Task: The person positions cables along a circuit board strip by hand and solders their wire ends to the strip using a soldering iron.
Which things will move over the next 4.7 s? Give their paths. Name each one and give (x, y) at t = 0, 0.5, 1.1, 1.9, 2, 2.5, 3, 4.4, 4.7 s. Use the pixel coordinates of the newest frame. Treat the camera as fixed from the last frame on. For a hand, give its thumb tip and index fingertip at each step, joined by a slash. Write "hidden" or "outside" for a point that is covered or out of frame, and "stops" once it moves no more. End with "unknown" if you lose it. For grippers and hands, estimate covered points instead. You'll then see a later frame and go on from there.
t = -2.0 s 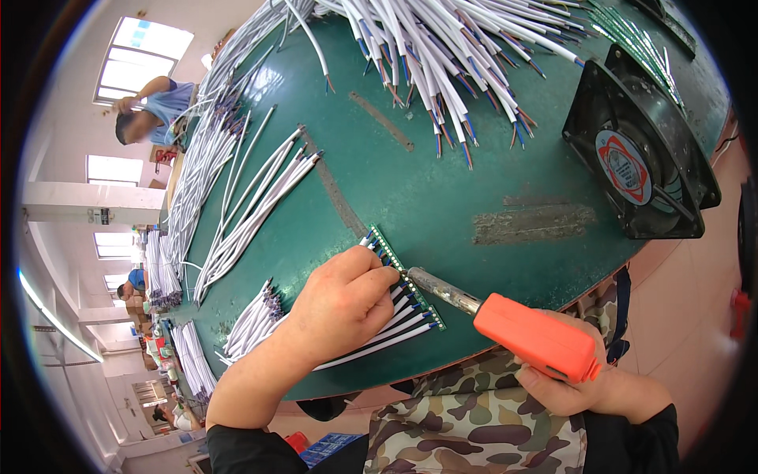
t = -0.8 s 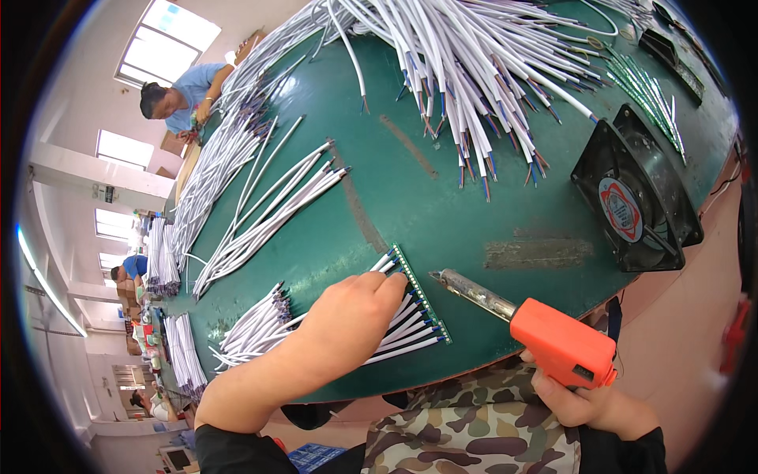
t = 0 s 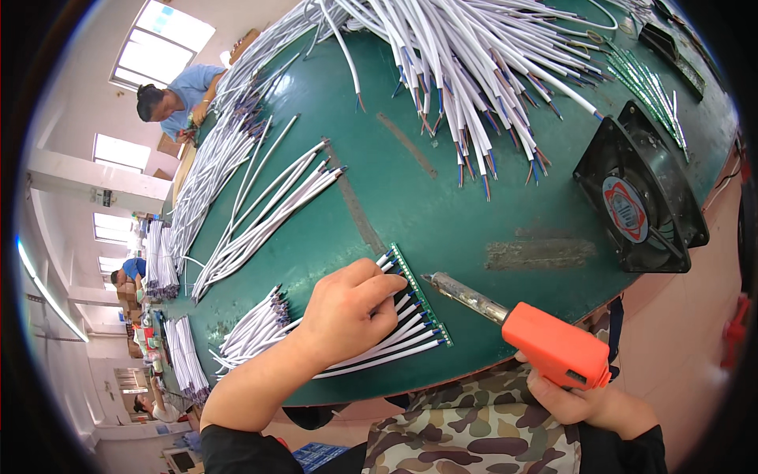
orange soldering iron: (541, 338) (525, 339) (521, 341) (519, 342) (526, 340) (535, 336) (543, 332) (513, 328) (513, 328)
right hand: (529, 390)/(525, 343) (514, 388)/(520, 335) (512, 386)/(521, 329) (513, 389)/(519, 331) (515, 389)/(521, 334) (522, 388)/(523, 341) (532, 387)/(527, 346) (507, 375)/(515, 318) (507, 375)/(515, 318)

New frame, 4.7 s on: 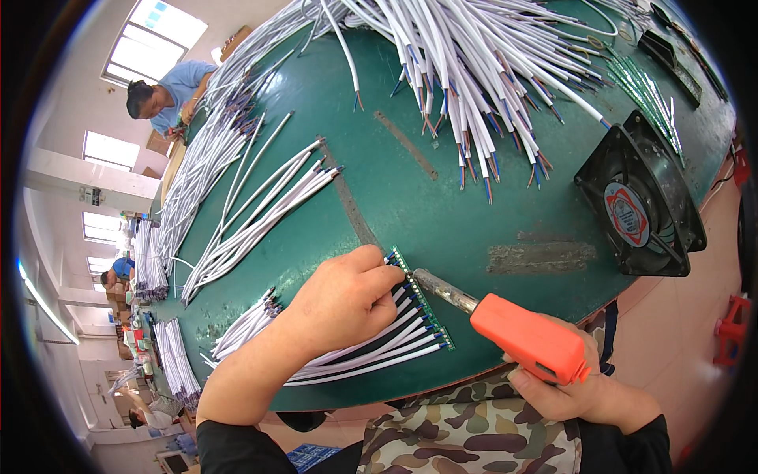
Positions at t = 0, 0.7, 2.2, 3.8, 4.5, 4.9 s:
orange soldering iron: (514, 331) (528, 326) (519, 318) (506, 327) (537, 317) (533, 313)
left hand: (382, 295)/(398, 281) (381, 293)/(400, 279) (371, 281)/(394, 268) (372, 281)/(397, 268) (371, 281)/(397, 268) (375, 269)/(385, 257)
right hand: (509, 377)/(517, 321) (519, 381)/(520, 331) (509, 373)/(517, 319) (500, 372)/(511, 314) (520, 376)/(521, 342) (520, 374)/(521, 331)

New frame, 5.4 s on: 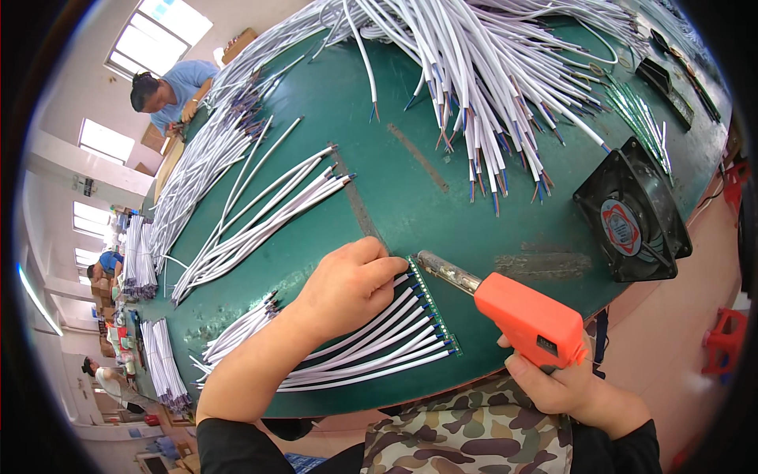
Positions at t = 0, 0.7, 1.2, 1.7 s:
orange soldering iron: (516, 312) (510, 319) (505, 320) (503, 321)
right hand: (512, 361)/(512, 325) (501, 371)/(513, 316) stops

